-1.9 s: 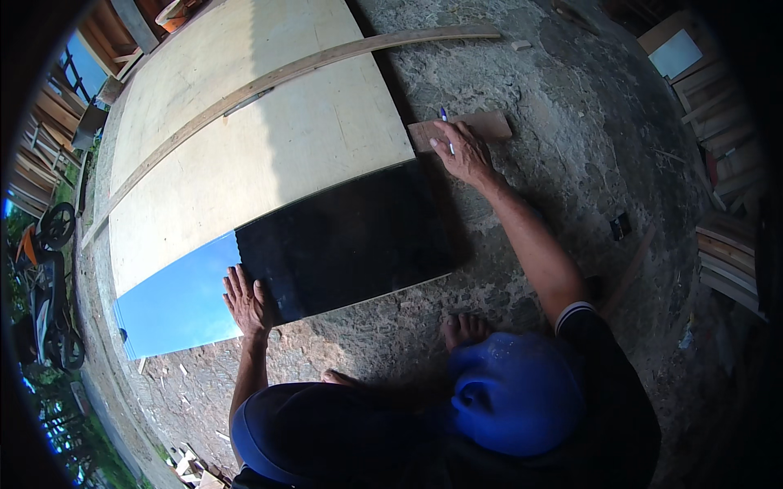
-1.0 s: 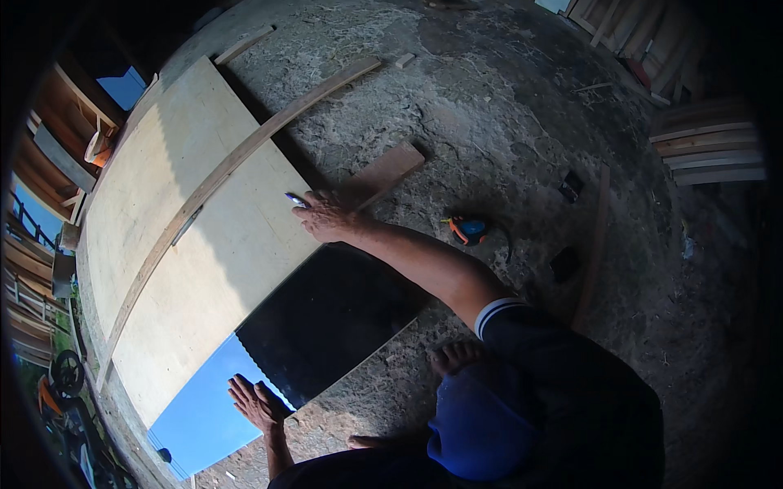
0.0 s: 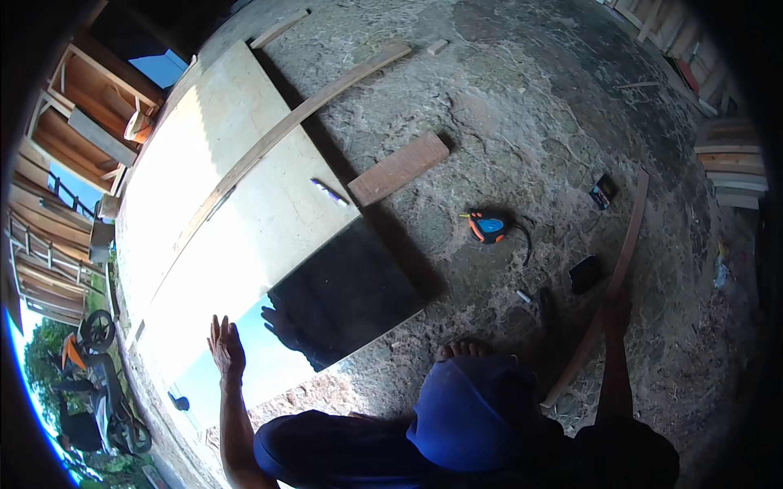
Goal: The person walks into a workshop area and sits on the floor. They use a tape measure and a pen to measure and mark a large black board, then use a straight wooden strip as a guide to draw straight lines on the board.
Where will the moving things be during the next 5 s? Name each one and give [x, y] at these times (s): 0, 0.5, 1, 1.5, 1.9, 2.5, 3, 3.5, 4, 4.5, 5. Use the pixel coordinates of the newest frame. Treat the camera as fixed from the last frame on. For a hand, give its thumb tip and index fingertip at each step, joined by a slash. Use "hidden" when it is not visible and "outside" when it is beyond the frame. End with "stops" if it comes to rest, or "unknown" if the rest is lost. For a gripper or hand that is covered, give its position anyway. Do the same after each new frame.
short pinkish wooden strip: [615, 284] [627, 232] [462, 182] [439, 214] [372, 200] [367, 300] [323, 440] [393, 351] [330, 335] [321, 334] [327, 316]
pen-shaped glass cutter: [219, 204] [219, 204] [219, 204] [218, 210] [204, 239] [329, 287] [300, 285] [284, 277] [299, 330] [335, 315] [397, 330]
left hand: [232, 325]/[224, 319] [240, 256]/[234, 247] [230, 223]/[217, 210] [221, 219]/[218, 219] [214, 242]/[213, 240] [354, 275]/[364, 273] [331, 250]/[334, 249] [303, 247]/[317, 251] [307, 296]/[315, 301] [351, 306]/[362, 300] [358, 304]/[359, 283]
right hand: [605, 295]/[614, 288] [624, 269]/[639, 257] [504, 291]/[506, 270] [478, 311]/[484, 292] [445, 290]/[459, 256] [392, 207]/[404, 190] [373, 206]/[366, 203] [420, 262]/[418, 220] [404, 347]/[398, 322] [402, 358]/[410, 330] [409, 341]/[408, 327]

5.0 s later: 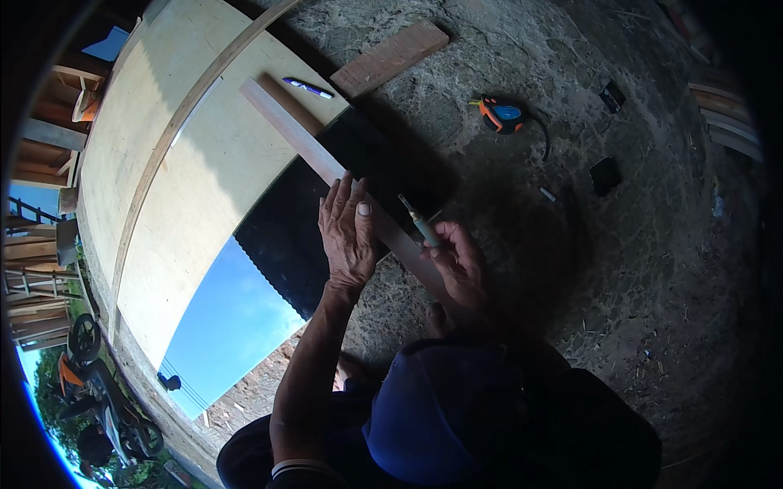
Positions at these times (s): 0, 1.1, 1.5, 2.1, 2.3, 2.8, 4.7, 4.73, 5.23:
short pinkish wooden strip: [351, 192] [356, 186] [356, 186] [355, 179] stops
pen-shaped glass cutter: [426, 230] [441, 243] [439, 235] [438, 234] [438, 234] [439, 237] [435, 241] [435, 239] [438, 235]

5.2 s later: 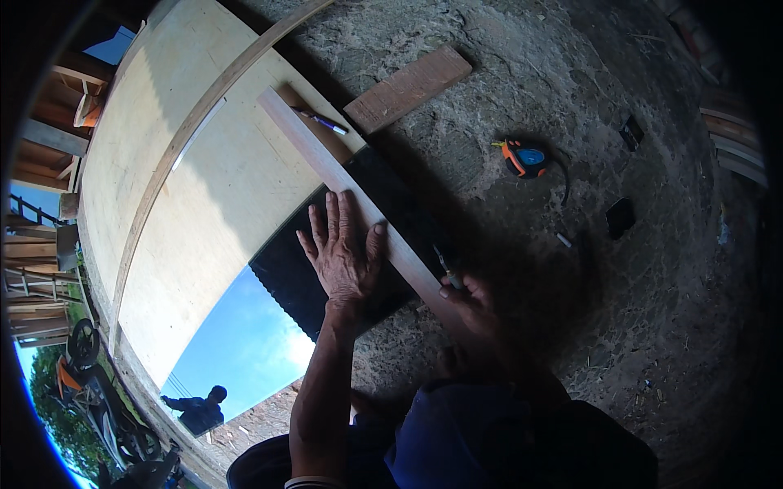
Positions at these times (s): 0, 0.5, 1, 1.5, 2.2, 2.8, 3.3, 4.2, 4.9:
short pinkish wooden strip: [373, 218] [375, 215] [386, 230] [385, 226] [388, 224] [385, 226] [385, 219] [364, 190] hidden
pen-shaped glass cutter: [454, 280] [456, 275] [510, 267] [497, 285] [496, 293] [472, 314] [480, 308] [396, 199] [389, 196]
left hand: [382, 227]/[342, 194] [396, 239]/[350, 186] [398, 246]/[350, 185] [398, 244]/[351, 185] [405, 243]/[351, 181] [408, 244]/[351, 181] [409, 247]/[355, 185] [412, 242]/[364, 184] unknown
right hand: [441, 291]/[442, 282] [443, 286]/[443, 276] [505, 261]/[490, 254] [504, 270]/[495, 247] [473, 280]/[472, 266] [447, 297]/[443, 282] [454, 285]/[448, 271] [366, 184]/[367, 174] [364, 181]/[362, 171]

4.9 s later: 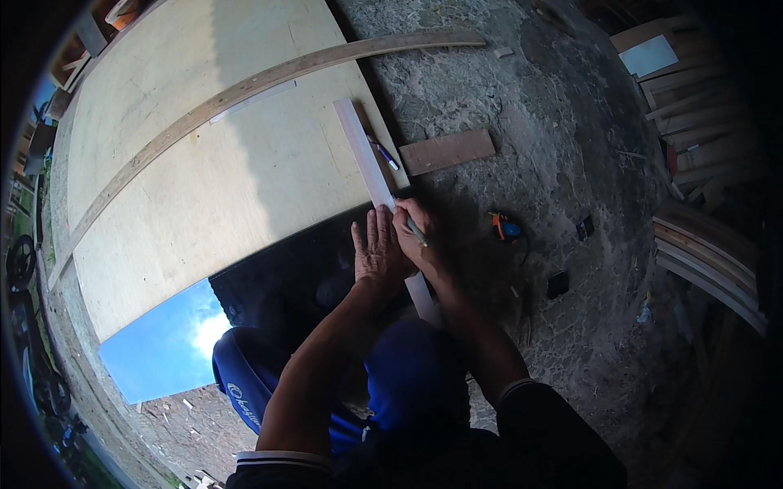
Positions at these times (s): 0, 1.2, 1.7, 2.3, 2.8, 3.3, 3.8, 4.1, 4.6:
short pinkish wooden strip: hidden [388, 215] [387, 215] [388, 217] [388, 219] [390, 227] [392, 236] stops
pen-shaped glass cutter: [414, 227] [414, 229] [414, 227] [412, 224] [415, 232] [415, 236] [409, 233] [421, 262] [423, 265]
right hand: [399, 210]/[399, 202] [398, 210]/[399, 206] [398, 209]/[398, 206] [398, 209]/[399, 207] [399, 213]/[401, 211] [399, 216]/[400, 212] [399, 216]/[400, 214] [402, 246]/[407, 243] [408, 251]/[412, 251]

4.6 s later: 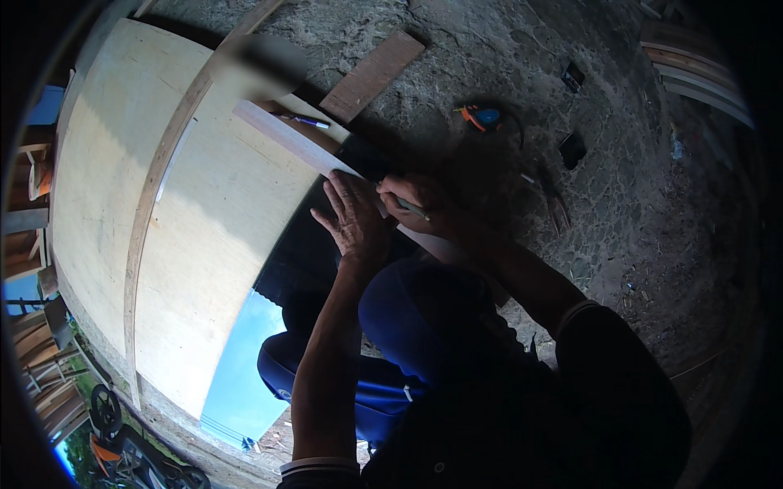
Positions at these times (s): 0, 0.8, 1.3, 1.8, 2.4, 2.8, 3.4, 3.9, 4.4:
short pinkish wooden strip: [371, 194] [372, 198] [378, 201] [380, 200] [378, 200] [377, 199] [376, 196] [374, 194] [460, 146]
pen-shaped glass cutter: [407, 205] [414, 214] [441, 210] [467, 206] [461, 213] [456, 213] [468, 202] [459, 249] [521, 202]
dark reflective glass sheet: [289, 289] [289, 289] [289, 289] [289, 289] [289, 289] [289, 289] [289, 289] [289, 289] [311, 290]
right hand: [385, 199]/[388, 197] [394, 208]/[395, 202] [499, 262]/[498, 251] [486, 196]/[472, 197] [478, 199]/[464, 204] [475, 201]/[461, 205] [463, 182]/[443, 190] [452, 249]/[453, 247] [502, 198]/[497, 192]

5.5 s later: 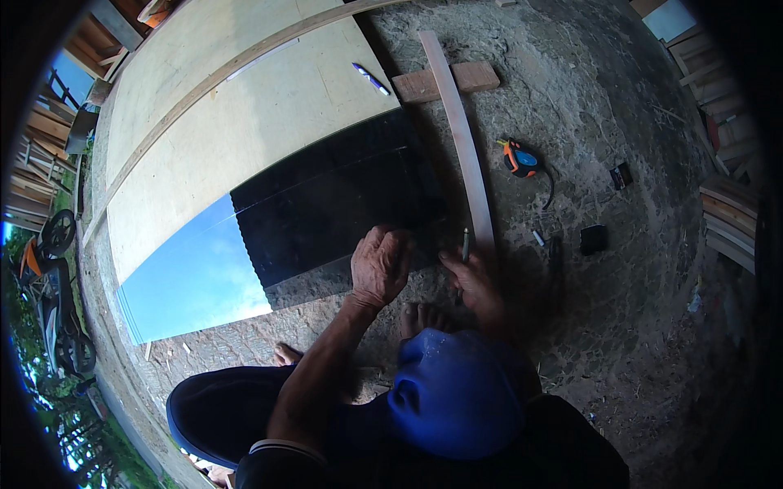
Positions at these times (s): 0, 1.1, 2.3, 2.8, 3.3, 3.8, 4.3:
pen-shaped glass cutter: [465, 257] [461, 242] [470, 232] [466, 231] [465, 230] [465, 229] [460, 240]
dark reflective glass sheet: [283, 241] [285, 246] [293, 243] stops
left hand: [406, 245]/[403, 231] [412, 251]/[432, 252] [401, 252]/[414, 253] stops
right hand: [445, 252]/[446, 254] [437, 249]/[438, 246] [473, 214]/[463, 223] [468, 215]/[462, 220] [467, 213]/[462, 219] [468, 211]/[464, 218] [444, 240]/[447, 240]

